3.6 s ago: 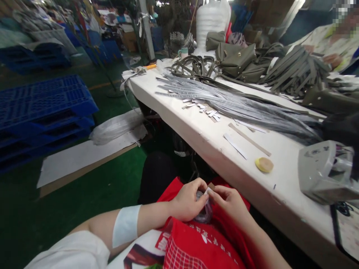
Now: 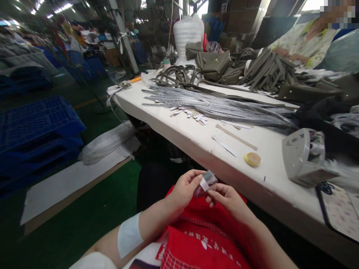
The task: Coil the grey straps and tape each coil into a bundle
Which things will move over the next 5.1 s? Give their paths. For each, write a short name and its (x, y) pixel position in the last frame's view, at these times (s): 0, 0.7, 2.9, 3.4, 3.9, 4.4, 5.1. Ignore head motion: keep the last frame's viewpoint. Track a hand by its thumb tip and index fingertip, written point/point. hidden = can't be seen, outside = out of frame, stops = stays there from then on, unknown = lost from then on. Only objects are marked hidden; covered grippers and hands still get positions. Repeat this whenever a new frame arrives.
grey strap in plastic sleeve: (206, 183) (219, 183) hidden hidden hidden hidden hidden
grey strap in plastic sleeve: hidden hidden hidden (239, 92) (140, 153) (181, 167) (174, 205)
left hand: (206, 176)/(207, 175) (216, 191)/(223, 182) unknown
right hand: (207, 191)/(207, 197) (210, 184)/(213, 188) (261, 113)/(264, 111) (239, 105)/(238, 110) (194, 178)/(197, 189) (188, 145)/(183, 149) (180, 198)/(186, 210)

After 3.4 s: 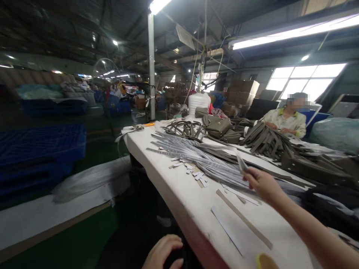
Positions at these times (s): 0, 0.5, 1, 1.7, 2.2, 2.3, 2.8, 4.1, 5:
grey strap in plastic sleeve: (241, 164) (112, 247) (164, 267) outside outside outside outside outside outside
left hand: (181, 261)/(184, 245) (96, 219)/(123, 216) outside outside outside outside (155, 245)/(166, 239) outside outside
right hand: (243, 179)/(243, 184) outside (181, 221)/(174, 228) outside outside outside outside outside/(178, 256) outside/(170, 268)

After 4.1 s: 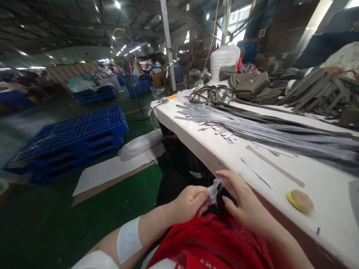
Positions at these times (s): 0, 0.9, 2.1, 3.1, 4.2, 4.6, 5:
grey strap in plastic sleeve: (214, 192) (210, 193) (195, 173) (217, 187) (220, 246) (216, 244) (214, 239)
white paper strip: (256, 172) (256, 172) (256, 172) (256, 172) (256, 172) (256, 172) (248, 164)
left hand: (209, 188)/(214, 206) (207, 180)/(212, 203) (190, 160)/(200, 161) (205, 178)/(212, 176) (220, 225)/(223, 231) (223, 224)/(221, 236) (220, 221)/(218, 231)
right hand: (224, 192)/(217, 175) (221, 194)/(211, 180) (197, 212)/(195, 221) (218, 192)/(214, 192) (219, 243)/(218, 246) (236, 195)/(234, 197) (253, 170)/(254, 174)

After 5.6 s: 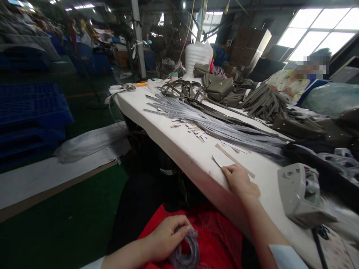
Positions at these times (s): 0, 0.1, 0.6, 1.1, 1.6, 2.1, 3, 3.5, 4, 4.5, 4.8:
grey strap in plastic sleeve: (186, 249) (185, 250) (186, 248) (186, 249) (185, 246) (185, 252) (191, 260) (191, 254) (193, 256) (193, 261) (188, 253)
white paper strip: (219, 164) (218, 165) (218, 165) (223, 163) (219, 171) (197, 262) (198, 236) (197, 230) (198, 235) (197, 242) (192, 238)
left hand: (192, 227)/(191, 236) (192, 227)/(192, 235) (192, 227)/(191, 235) (194, 227)/(192, 236) (190, 224)/(192, 233) (189, 227)/(190, 237) (197, 239)/(196, 250) (194, 233)/(194, 243) (196, 239)/(193, 230) (198, 250)/(196, 240) (198, 241)/(197, 233)
right hand: (224, 167)/(222, 171) (224, 167)/(222, 170) (224, 168)/(223, 171) (227, 167)/(226, 170) (227, 179)/(221, 181) (202, 261)/outside (198, 218)/(197, 235) (196, 224)/(193, 235) (196, 235)/(196, 240) (195, 241)/(199, 245) (201, 254)/(189, 234)

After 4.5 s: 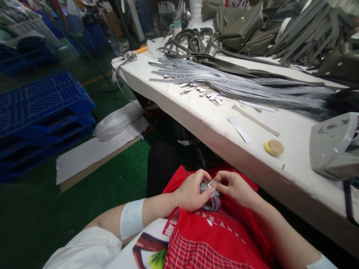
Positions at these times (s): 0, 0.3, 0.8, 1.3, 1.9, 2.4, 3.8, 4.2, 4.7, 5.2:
grey strap in plastic sleeve: (209, 197) (204, 192) (216, 176) (219, 173) (223, 169) (220, 166) (302, 146) outside hidden hidden
white paper strip: (212, 185) (207, 182) (216, 172) (217, 171) (220, 170) (220, 170) hidden hidden hidden hidden
left hand: (213, 190)/(211, 185) (213, 184)/(212, 180) (220, 167)/(217, 163) (221, 165)/(217, 161) (224, 164)/(220, 160) (221, 165)/(222, 162) (225, 145)/(228, 136) (219, 109)/(214, 104) (216, 110)/(213, 105) (215, 111)/(214, 107)
right hand: (210, 185)/(214, 188) (216, 193)/(205, 181) (243, 186)/(237, 168) outside (356, 172)/(347, 178) (233, 174)/(233, 183) (285, 154)/(287, 152) outside (345, 76)/(346, 85) (259, 97)/(260, 99)

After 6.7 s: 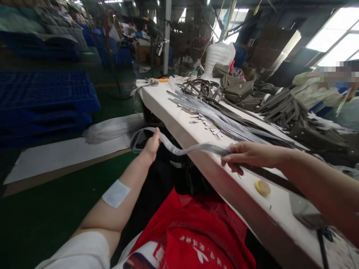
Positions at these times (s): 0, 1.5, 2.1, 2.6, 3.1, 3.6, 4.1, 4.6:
grey strap in plastic sleeve: (179, 151) (190, 209) (201, 174) (204, 179) (202, 173) (192, 164) (205, 179) (204, 173)
left hand: (155, 127)/(163, 136) (197, 202)/(186, 221) (200, 161)/(203, 162) (205, 171)/(207, 188) (202, 177)/(199, 179) (191, 150)/(200, 155) (204, 169)/(208, 190) (207, 180)/(200, 180)
right hand: (223, 161)/(226, 168) (192, 195)/(200, 208) (204, 184)/(200, 200) (208, 183)/(202, 172) (226, 166)/(219, 184) (189, 197)/(189, 212) (212, 180)/(207, 167) (220, 180)/(215, 192)

